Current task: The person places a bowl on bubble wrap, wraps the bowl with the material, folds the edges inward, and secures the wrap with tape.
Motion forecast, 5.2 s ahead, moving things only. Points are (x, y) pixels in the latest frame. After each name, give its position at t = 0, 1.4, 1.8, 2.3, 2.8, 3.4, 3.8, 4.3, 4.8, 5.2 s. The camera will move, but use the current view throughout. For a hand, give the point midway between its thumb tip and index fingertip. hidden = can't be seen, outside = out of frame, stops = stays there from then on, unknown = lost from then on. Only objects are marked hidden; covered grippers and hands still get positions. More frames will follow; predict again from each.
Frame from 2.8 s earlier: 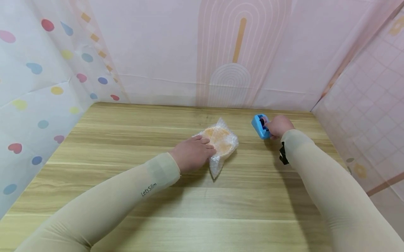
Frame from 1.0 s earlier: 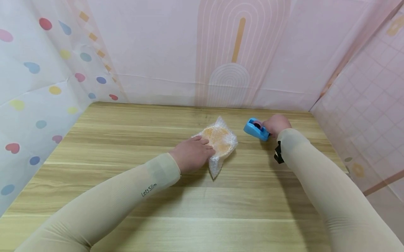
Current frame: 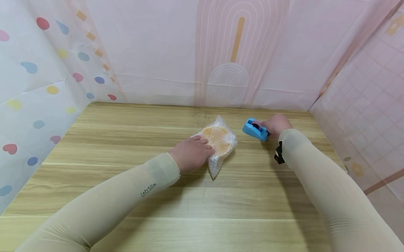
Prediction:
right hand: (255, 128) (257, 127) (258, 131) (260, 130) (264, 128) (262, 131) (261, 131) (261, 131) (261, 134) (261, 136)

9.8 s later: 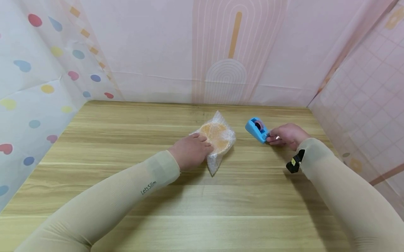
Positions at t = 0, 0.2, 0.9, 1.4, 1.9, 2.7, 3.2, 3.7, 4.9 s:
right hand: (258, 136) (258, 137) (257, 136) (257, 134) (257, 135) (256, 136) (256, 138) (256, 140) (257, 143)

